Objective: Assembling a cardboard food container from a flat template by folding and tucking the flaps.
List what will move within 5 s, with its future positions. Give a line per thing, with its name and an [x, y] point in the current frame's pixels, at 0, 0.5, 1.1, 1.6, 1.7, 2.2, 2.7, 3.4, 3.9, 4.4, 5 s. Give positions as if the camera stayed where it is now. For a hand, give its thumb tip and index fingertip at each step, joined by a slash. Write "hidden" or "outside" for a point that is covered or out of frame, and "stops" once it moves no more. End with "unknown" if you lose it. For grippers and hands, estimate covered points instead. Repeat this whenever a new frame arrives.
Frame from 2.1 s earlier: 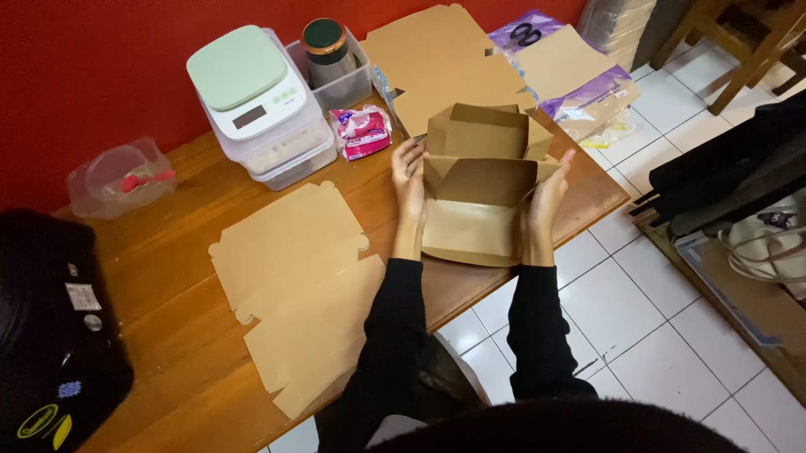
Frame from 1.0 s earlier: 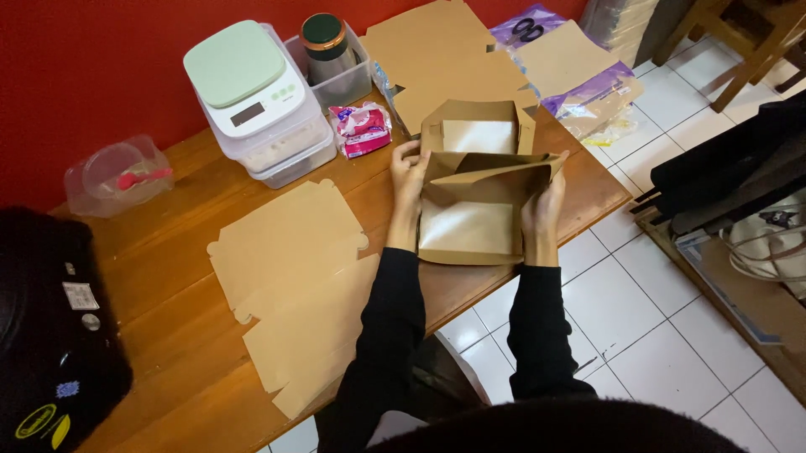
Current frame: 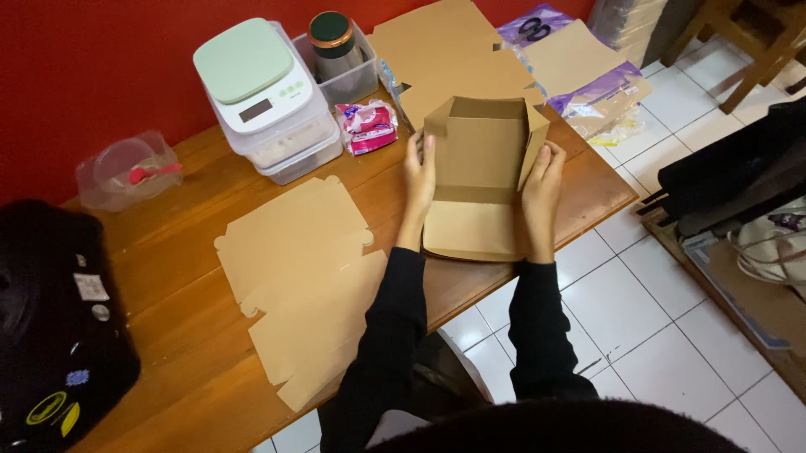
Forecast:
assembled brown cardboard food container: [480, 179] [460, 184] stops
die-cut cardboard container template: [309, 286] [309, 286] [324, 259] [307, 270] [307, 273] [307, 278] [310, 278] [292, 282] [310, 310] [317, 290] [316, 286]
left hand: [432, 137]/[423, 127] [316, 228]/[313, 212] [332, 349]/[324, 320] [322, 359]/[321, 346] [320, 357]/[323, 346] [308, 346]/[317, 341] [324, 339]/[306, 339] [300, 369]/[286, 375] [257, 392]/[265, 376] [276, 362]/[276, 355] [266, 328]/[256, 333]
right hand: [548, 145]/[547, 141] [528, 189]/[538, 161] [350, 341]/[335, 304] [340, 349]/[338, 338] [338, 347]/[340, 341] [337, 336]/[348, 323] [337, 329]/[334, 292] [370, 298]/[346, 268] [381, 316]/[382, 314] [371, 321]/[376, 296] [353, 286]/[381, 264]

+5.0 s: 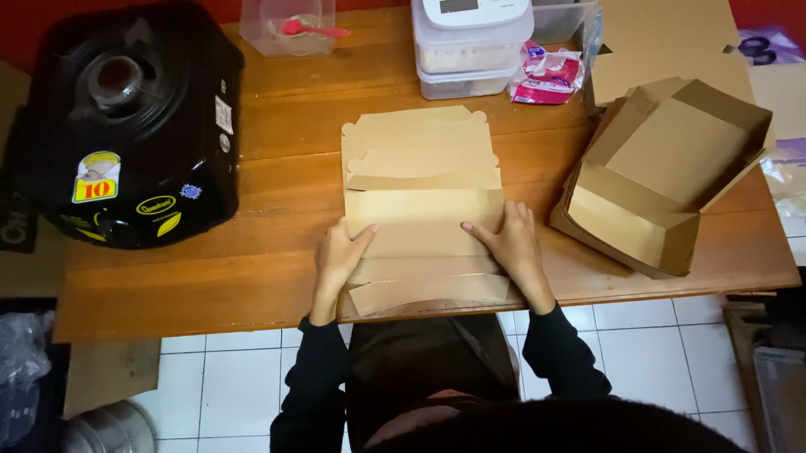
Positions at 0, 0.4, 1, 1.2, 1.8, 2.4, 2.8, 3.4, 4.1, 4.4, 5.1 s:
die-cut cardboard container template: [423, 211] [406, 185] [420, 211] [421, 238] [422, 210] [421, 210] [419, 203] [421, 206] [422, 235] [423, 227] [421, 218]
left hand: [374, 228]/[356, 228] [370, 247]/[368, 247] [400, 356]/[426, 295] [333, 324]/[388, 283] [423, 288]/[429, 275] [414, 303]/[418, 293] [412, 267]/[395, 256] [361, 294]/[373, 280] [365, 301]/[373, 275] [358, 284]/[358, 271] [376, 241]/[361, 252]
right hand: [466, 228]/[499, 221] [437, 271]/[454, 221] [483, 212]/[484, 206] [482, 212]/[486, 224] [468, 312]/[475, 299] [447, 299]/[456, 291] [442, 270]/[457, 237] [488, 300]/[478, 261] [488, 278]/[489, 265] [486, 291]/[486, 277] [468, 246]/[506, 222]

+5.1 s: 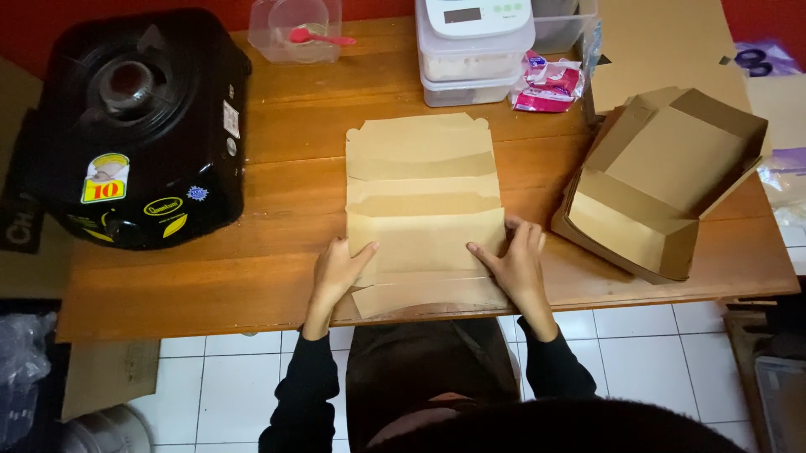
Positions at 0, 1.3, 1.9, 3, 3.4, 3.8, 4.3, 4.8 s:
die-cut cardboard container template: [423, 220] [360, 217] [378, 218] [378, 218] [400, 224] [432, 207] stops
left hand: [379, 243]/[363, 254] [406, 273]/[418, 257] [423, 268]/[429, 262] [450, 247]/[446, 210] [449, 266]/[437, 215] [438, 263]/[428, 260] [424, 262]/[418, 240] [397, 288]/[393, 255]
right hand: [470, 248]/[507, 225] [466, 271]/[487, 206] [475, 263]/[476, 254] [455, 248]/[463, 226] [478, 239]/[477, 228] [512, 234]/[520, 228] [440, 262]/[433, 251] [406, 288]/[415, 276]

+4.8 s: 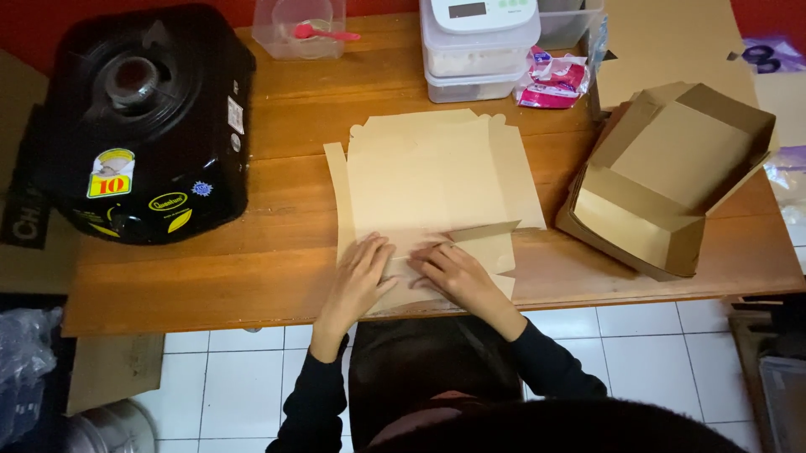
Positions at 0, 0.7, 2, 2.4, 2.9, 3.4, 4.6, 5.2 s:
die-cut cardboard container template: [435, 201] [436, 216] [430, 200] [429, 200] [397, 211] [391, 224] [367, 207] [366, 207]
left hand: [399, 282]/[395, 249] [397, 299]/[394, 286] [352, 276]/[359, 272] [351, 257]/[338, 239] [313, 257]/[259, 239] [356, 276]/[364, 277] [412, 256]/[408, 255] [415, 231]/[413, 208]
right hand: [408, 281]/[417, 269] [414, 290]/[426, 286] [403, 264]/[392, 249] [389, 267]/[385, 242] [396, 279]/[380, 270] [467, 243]/[499, 214] [474, 251]/[472, 242] [456, 229]/[472, 204]

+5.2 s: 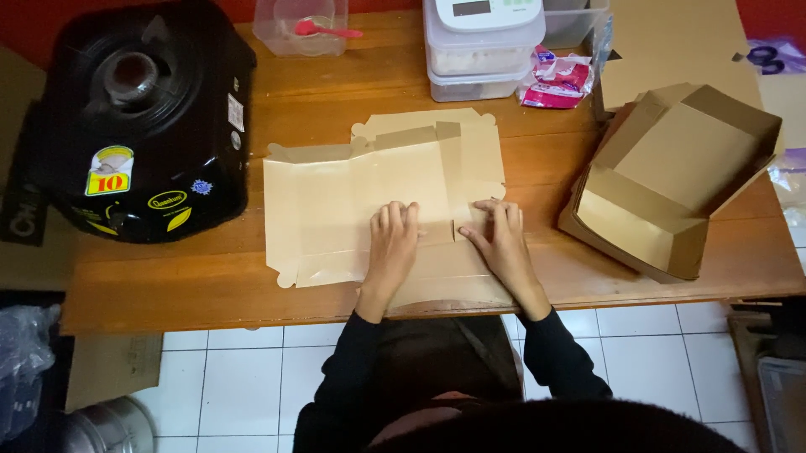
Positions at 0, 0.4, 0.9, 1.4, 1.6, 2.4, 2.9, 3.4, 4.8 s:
die-cut cardboard container template: [369, 209] [368, 209] [382, 206] [409, 204] [410, 204] [432, 190] stops
left hand: [418, 233]/[415, 210] [442, 245]/[440, 204] [415, 276]/[412, 223] [424, 247]/[421, 248] [419, 239]/[404, 215] [402, 264]/[401, 259] [393, 232]/[378, 210] [368, 292]/[364, 264] [356, 249]/[339, 256]
right hand: [459, 231]/[476, 207] [460, 234]/[462, 208] [453, 239]/[454, 235] [484, 245]/[486, 238] [464, 250]/[468, 243] [460, 244]/[462, 240] [419, 258]/[415, 254] [408, 251]/[413, 250] [405, 258]/[409, 258]

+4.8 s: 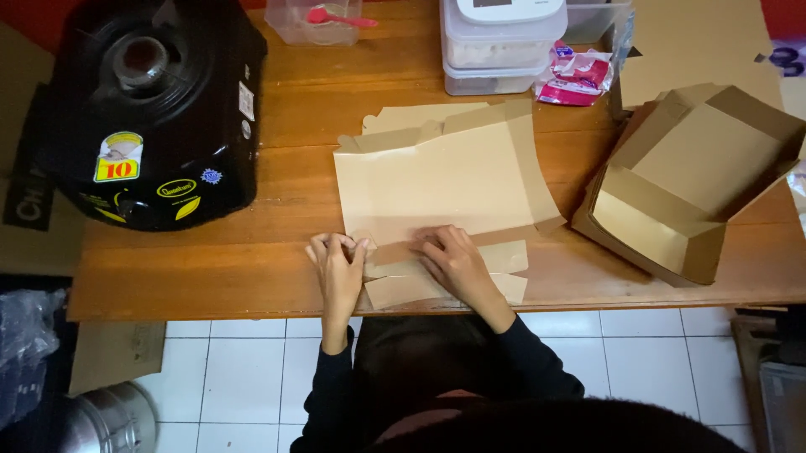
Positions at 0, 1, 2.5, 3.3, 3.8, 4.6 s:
die-cut cardboard container template: [445, 181] [446, 180] [382, 143] [388, 197] [397, 194] [391, 183]
left hand: [367, 243]/[349, 249] [365, 251]/[359, 247] [415, 266]/[417, 267] [425, 237]/[433, 268] [426, 240]/[421, 224] [420, 236]/[419, 228]
right hand: [418, 254]/[422, 253] [425, 243]/[421, 242] [434, 252]/[441, 229] [440, 255]/[447, 252] [445, 235]/[452, 239] [435, 232]/[442, 231]

